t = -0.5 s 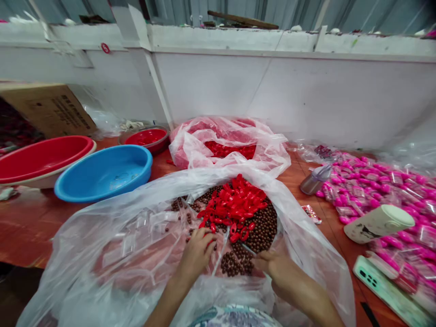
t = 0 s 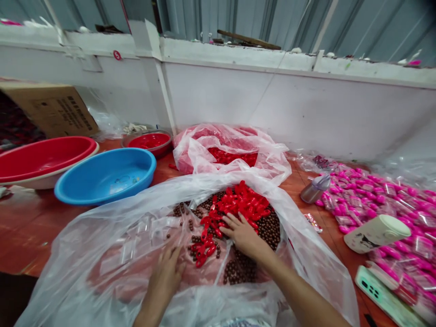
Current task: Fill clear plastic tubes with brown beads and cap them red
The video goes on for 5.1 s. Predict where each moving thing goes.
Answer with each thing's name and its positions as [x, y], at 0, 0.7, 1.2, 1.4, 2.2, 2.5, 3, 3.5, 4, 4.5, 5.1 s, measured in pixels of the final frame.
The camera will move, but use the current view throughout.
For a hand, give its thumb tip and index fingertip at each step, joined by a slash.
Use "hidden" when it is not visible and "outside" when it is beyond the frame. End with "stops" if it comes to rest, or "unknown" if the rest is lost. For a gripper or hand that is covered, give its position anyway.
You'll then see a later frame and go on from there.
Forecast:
clear plastic tube: hidden hidden [165, 232] [164, 237] [227, 244] [237, 242] [256, 241] [260, 242] [250, 243] [248, 250] [242, 255]
red plastic cap: hidden hidden hidden hidden hidden hidden [277, 233] [278, 235] [268, 238] [254, 240] [248, 247]
left hand: [180, 261]/[183, 247] [158, 233]/[163, 224] [166, 235]/[164, 227] [167, 237]/[167, 231] [231, 251]/[229, 233] [237, 244]/[241, 237] [263, 244]/[264, 239] [260, 243]/[259, 230] [250, 246]/[250, 236] [250, 255]/[249, 240] [246, 260]/[245, 243]
right hand: [230, 238]/[219, 229] [270, 231]/[263, 221] [271, 238]/[268, 222] [274, 235]/[273, 223] [259, 235]/[258, 228] [264, 233]/[266, 229] [280, 233]/[279, 227] [280, 237]/[280, 230] [270, 241]/[270, 231] [260, 246]/[256, 236] [254, 260]/[249, 245]

